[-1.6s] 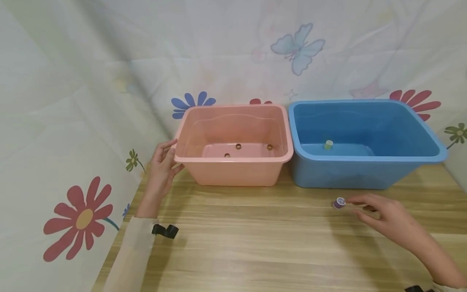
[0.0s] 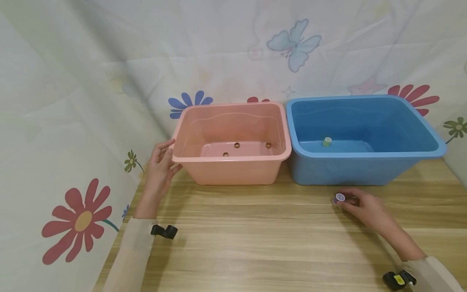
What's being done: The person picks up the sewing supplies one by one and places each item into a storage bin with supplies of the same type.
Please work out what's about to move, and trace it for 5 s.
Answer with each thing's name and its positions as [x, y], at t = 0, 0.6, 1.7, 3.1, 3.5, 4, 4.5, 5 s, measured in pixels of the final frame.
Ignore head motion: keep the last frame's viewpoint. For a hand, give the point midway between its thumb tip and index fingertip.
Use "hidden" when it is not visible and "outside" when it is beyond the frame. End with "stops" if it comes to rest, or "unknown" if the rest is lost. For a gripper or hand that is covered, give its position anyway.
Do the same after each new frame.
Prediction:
purple thread spool: [339, 199] [338, 199] [341, 196] [337, 177] [341, 174] [338, 173] [337, 168] [338, 159]
right hand: [330, 198] [330, 199] [332, 195] [331, 178] [331, 176] [330, 174] [330, 170] [330, 162]

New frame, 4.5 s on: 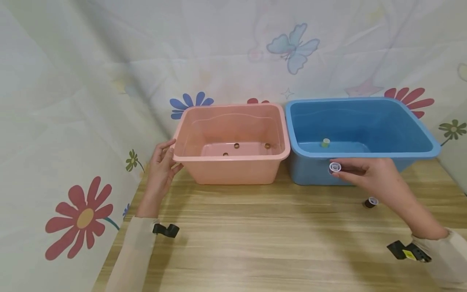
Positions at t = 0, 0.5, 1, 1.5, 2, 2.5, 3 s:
purple thread spool: [334, 168] [336, 159] [337, 152] [339, 143] [337, 135] [337, 124] [331, 116]
right hand: [328, 169] [328, 161] [330, 155] [331, 146] [331, 137] [329, 125] [322, 117]

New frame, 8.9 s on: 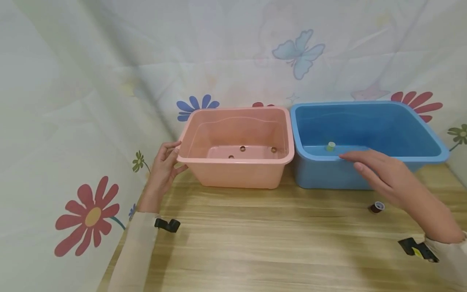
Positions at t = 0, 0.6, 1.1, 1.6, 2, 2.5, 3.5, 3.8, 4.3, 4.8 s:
right hand: [339, 162] [364, 183] [368, 194] [368, 203] [371, 207] stops

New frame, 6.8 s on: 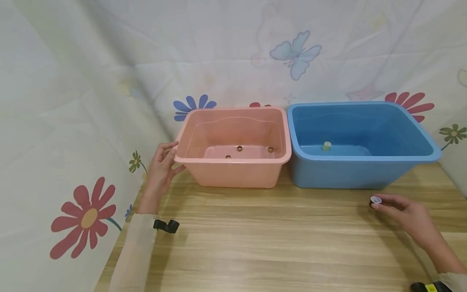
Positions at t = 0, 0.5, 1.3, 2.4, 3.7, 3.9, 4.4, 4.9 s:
dark brown thread spool: [374, 201] [373, 194] [369, 190] [362, 184] [366, 175] [368, 173] [372, 168] [373, 163]
right hand: [364, 199] [364, 191] [360, 188] [354, 184] [357, 174] [359, 172] [364, 168] [365, 163]

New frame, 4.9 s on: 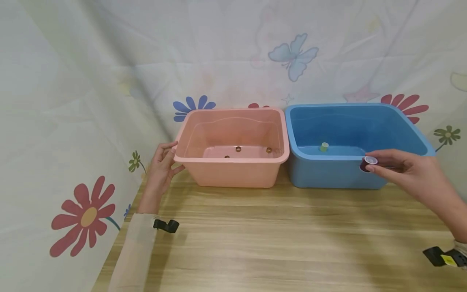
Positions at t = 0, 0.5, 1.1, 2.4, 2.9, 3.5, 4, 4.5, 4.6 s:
dark brown thread spool: [369, 163] [369, 158] [370, 150] [366, 134] [360, 128] [354, 125] [351, 124] [347, 111] [347, 108]
right hand: [361, 163] [361, 159] [362, 150] [357, 135] [353, 130] [347, 125] [344, 124] [338, 110] [338, 107]

